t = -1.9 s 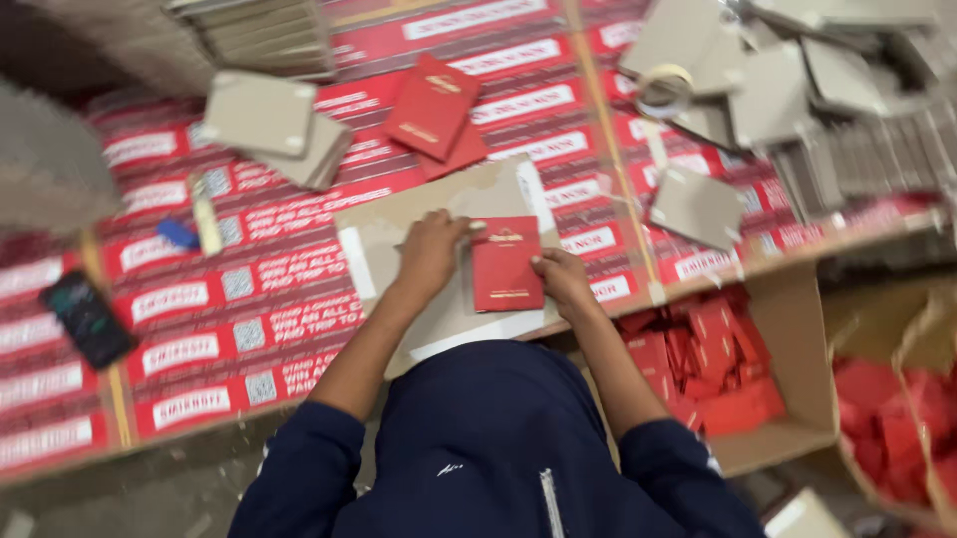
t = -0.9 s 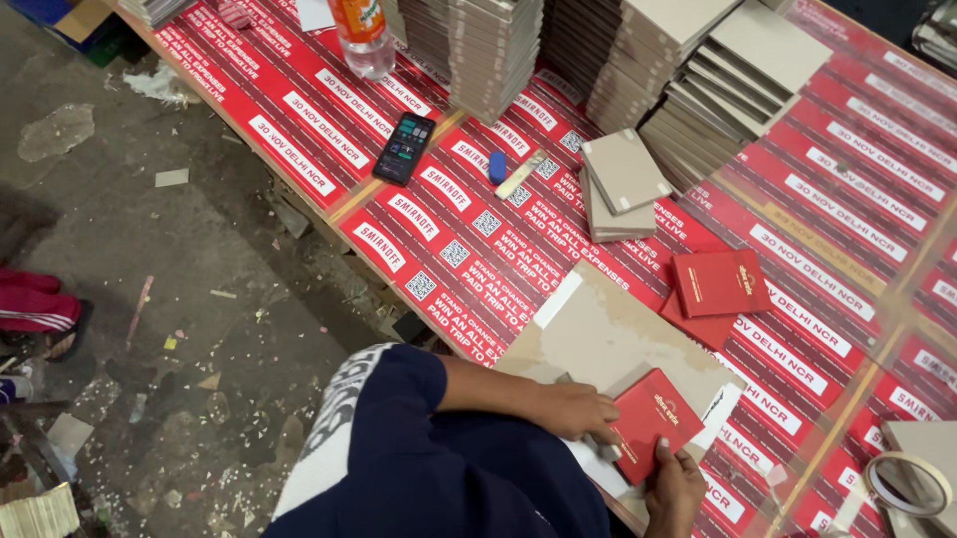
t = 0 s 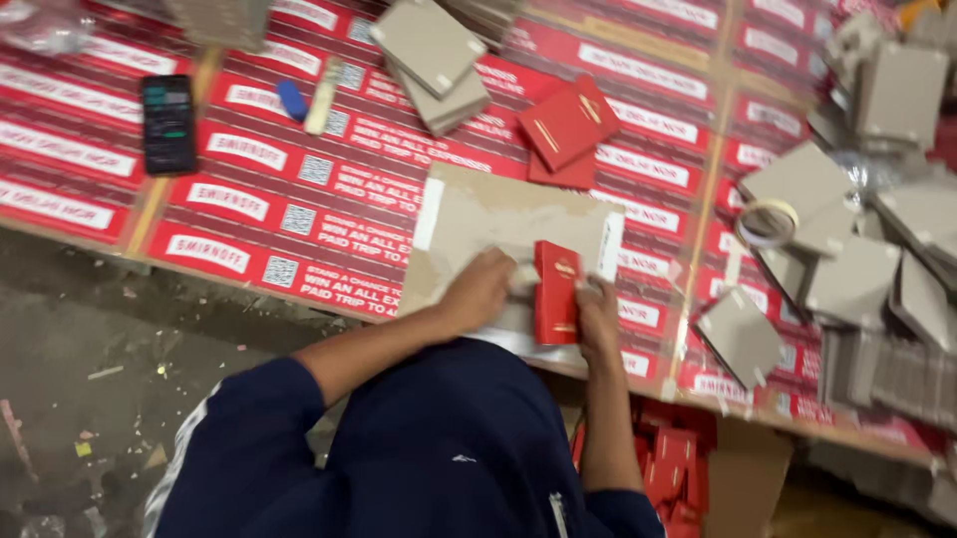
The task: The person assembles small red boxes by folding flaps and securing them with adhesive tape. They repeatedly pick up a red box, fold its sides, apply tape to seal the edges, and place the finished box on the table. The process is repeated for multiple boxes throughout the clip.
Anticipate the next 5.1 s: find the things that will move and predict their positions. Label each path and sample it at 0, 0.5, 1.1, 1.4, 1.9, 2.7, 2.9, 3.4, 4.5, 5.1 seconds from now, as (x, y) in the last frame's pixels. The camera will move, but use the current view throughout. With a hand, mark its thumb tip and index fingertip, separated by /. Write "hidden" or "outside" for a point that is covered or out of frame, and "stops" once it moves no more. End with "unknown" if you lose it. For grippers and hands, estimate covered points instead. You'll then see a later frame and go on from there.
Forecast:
red box with gold lettering: (558, 293) (535, 243) (531, 256) (528, 256) (544, 249) (528, 217) (534, 222) (555, 296) (527, 257) (539, 272)
cream-handled hand tool: (523, 276) (539, 254) (502, 167) hidden hidden (566, 235) (513, 182) (513, 252) (558, 259) (495, 254)
left hand: (507, 292)/(520, 280) (534, 258)/(543, 245) (487, 199)/(505, 165) (545, 348)/(568, 333) (498, 241)/(529, 193) (558, 270)/(566, 230) (496, 210)/(501, 171) (517, 283)/(540, 231) (550, 284)/(558, 245) (515, 267)/(506, 240)
right hand: (575, 283)/(579, 274) (516, 304)/(546, 246) (530, 286)/(541, 266) (530, 281)/(538, 264) (539, 257)/(552, 242) (530, 238)/(542, 237) (530, 231)/(544, 236) (560, 264)/(558, 250) (536, 277)/(556, 254) (562, 269)/(573, 268)

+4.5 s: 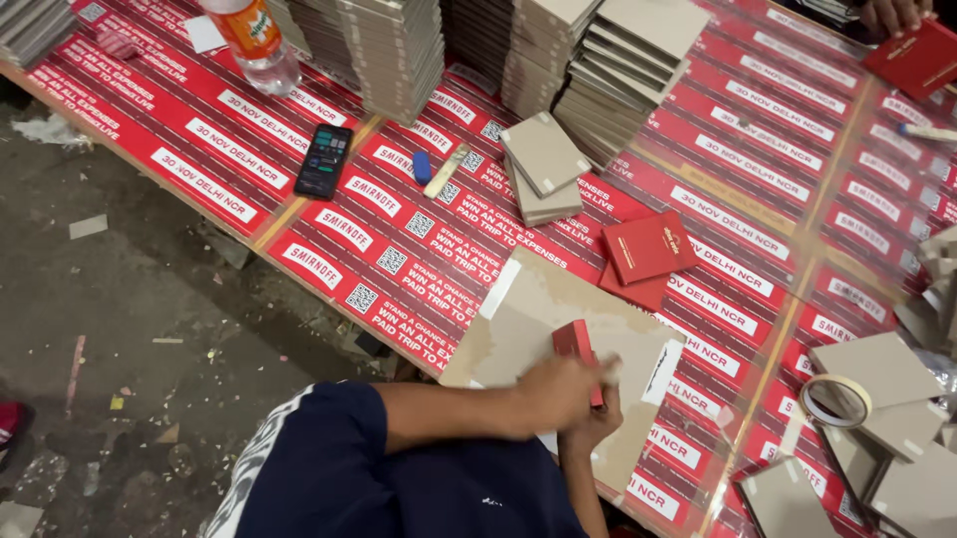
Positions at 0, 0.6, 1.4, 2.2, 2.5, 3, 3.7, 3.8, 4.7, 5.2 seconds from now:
red box with gold lettering: (577, 356) (585, 374) (589, 385) hidden hidden hidden hidden hidden hidden hidden
red box with gold lettering: (649, 247) (649, 247) (649, 247) (649, 247) (649, 243) (598, 345) (575, 348) (577, 349) (595, 337) (582, 349)
cream-handled hand tool: (609, 366) (549, 342) (614, 461) (590, 280) (602, 238) (548, 304) hidden hidden (609, 413) (577, 351)
left hand: (595, 388)/(612, 354) (564, 361)/(563, 334) (596, 466)/(623, 452) (597, 296)/(597, 263) (616, 259)/(606, 238) (555, 323)/(559, 306) (566, 367)/(593, 342) (561, 342)/(585, 319) (568, 394)/(612, 392) (575, 342)/(592, 326)
right hand: (581, 378)/(606, 362) (608, 380)/(619, 383) (604, 397)/(592, 396) (654, 398)/(666, 394) (641, 249)/(655, 247) (587, 374)/(591, 377) (569, 381)/(570, 384) (571, 377)/(572, 379) (603, 354)/(596, 350) (569, 350)/(555, 341)

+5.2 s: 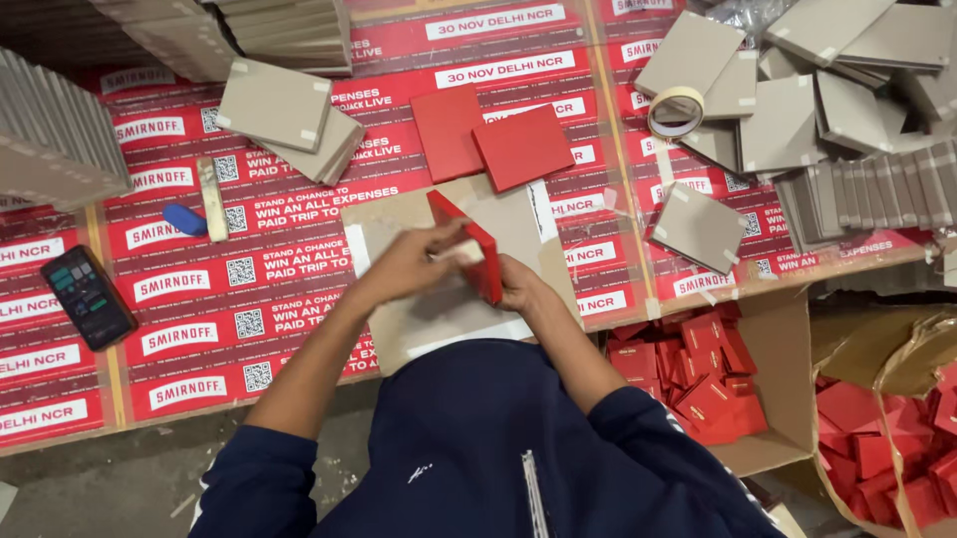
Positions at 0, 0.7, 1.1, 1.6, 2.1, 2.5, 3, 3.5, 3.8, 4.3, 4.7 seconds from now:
red box with gold lettering: (468, 247) (442, 229) (447, 234) (457, 229) (451, 227) (440, 220) (445, 225) (449, 224) (437, 227) (454, 222) (452, 233)
cream-handled hand tool: (465, 254) (469, 245) (486, 256) (420, 186) (490, 263) (486, 249) (411, 203) (401, 209) (448, 245) (479, 240) (417, 186)
left hand: (455, 250)/(460, 221) (472, 251)/(474, 239) (472, 264)/(481, 239) (402, 217)/(410, 180) (465, 286)/(484, 255) (468, 260)/(475, 245) (433, 242)/(429, 207) (418, 218)/(398, 182) (461, 254)/(449, 226) (477, 249)/(478, 211) (416, 208)/(415, 171)
right hand: (465, 249)/(449, 251) (466, 277)/(467, 249) (475, 270)/(473, 241) (473, 260)/(475, 234) (474, 257)/(473, 231) (471, 253)/(465, 235) (462, 253)/(459, 230) (462, 249)/(461, 224) (469, 268)/(465, 235) (473, 252)/(466, 225) (463, 253)/(461, 223)

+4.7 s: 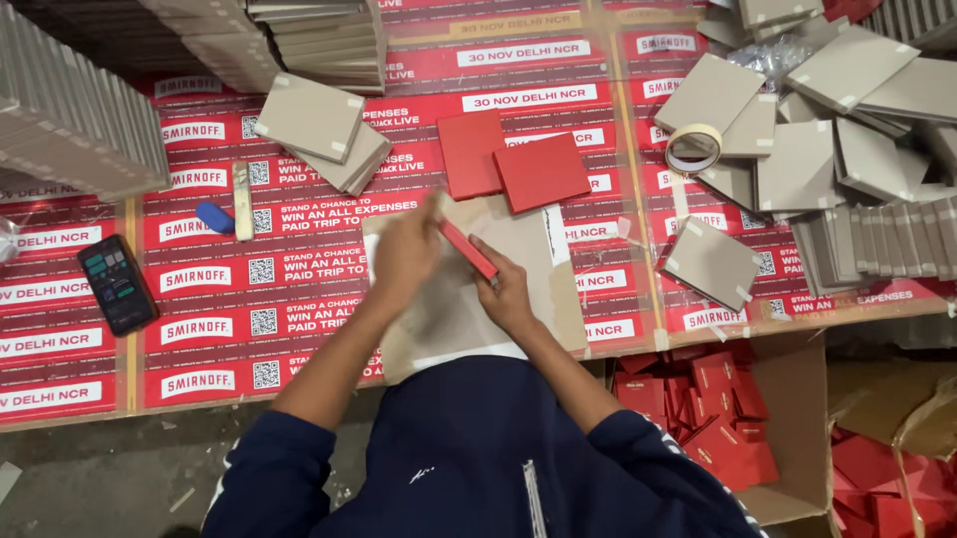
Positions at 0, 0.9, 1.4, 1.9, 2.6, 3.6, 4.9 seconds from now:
red box with gold lettering: (467, 250) (457, 243) (491, 264) (479, 269) hidden hidden hidden
plain red box: (541, 172) (541, 172) (541, 172) (541, 172) (479, 248) (477, 247) hidden
cream-handled hand tool: (437, 202) (467, 247) (420, 202) (436, 243) (390, 207) (425, 213) (436, 241)
left hand: (433, 222)/(436, 186) (473, 262)/(471, 232) (433, 218)/(430, 222) (464, 259)/(457, 246) (397, 218)/(387, 194) (426, 240)/(424, 210) (440, 245)/(440, 232)
right hand: (476, 270)/(476, 240) (501, 284)/(504, 263) (501, 286)/(508, 266) (490, 309)/(493, 260) (492, 273)/(497, 246) (501, 274)/(500, 257) (447, 170)/(494, 138)

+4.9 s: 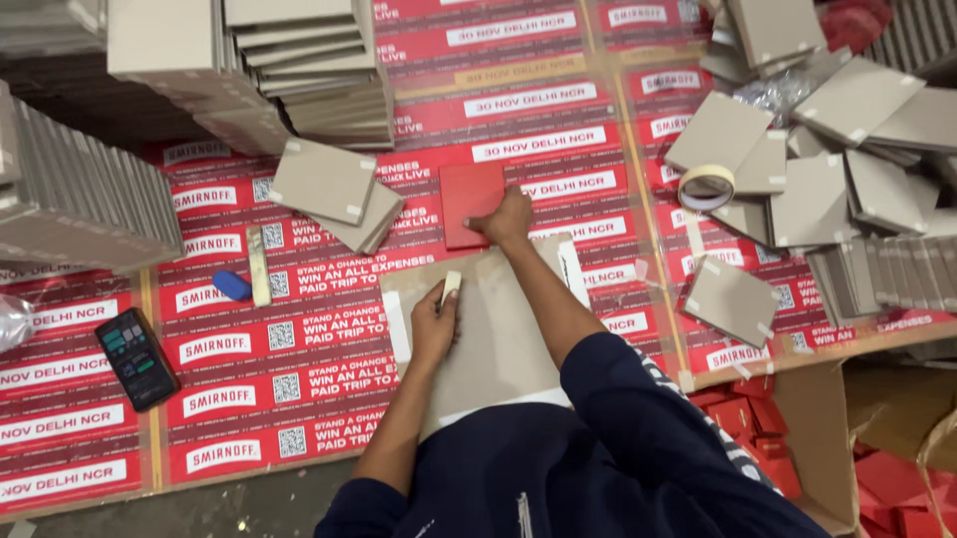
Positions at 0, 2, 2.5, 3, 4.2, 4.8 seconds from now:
plain red box: (473, 203) (544, 317) (544, 317) (544, 317) (544, 317) (508, 304)

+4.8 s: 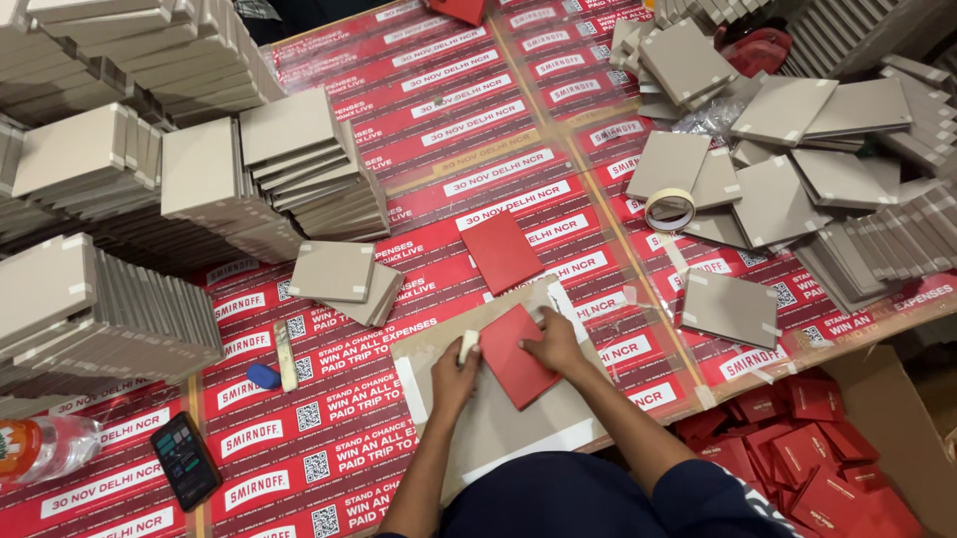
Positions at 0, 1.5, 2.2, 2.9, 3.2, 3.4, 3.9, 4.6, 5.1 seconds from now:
plain red box: (519, 356) (518, 359) (490, 357) (488, 355) (488, 356) (488, 354) (488, 354) (485, 352) (485, 362)
cream-handled hand tool: (468, 345) (503, 344) (517, 354) (522, 352) stops
left hand: (476, 347)/(468, 336) (503, 354)/(497, 327) (518, 362)/(511, 339) stops
right hand: (520, 344)/(540, 309) (513, 378)/(517, 370) (513, 378)/(512, 368) (517, 374)/(516, 366) (516, 375)/(516, 366) (517, 374)/(517, 365) (518, 375)/(517, 364) stops

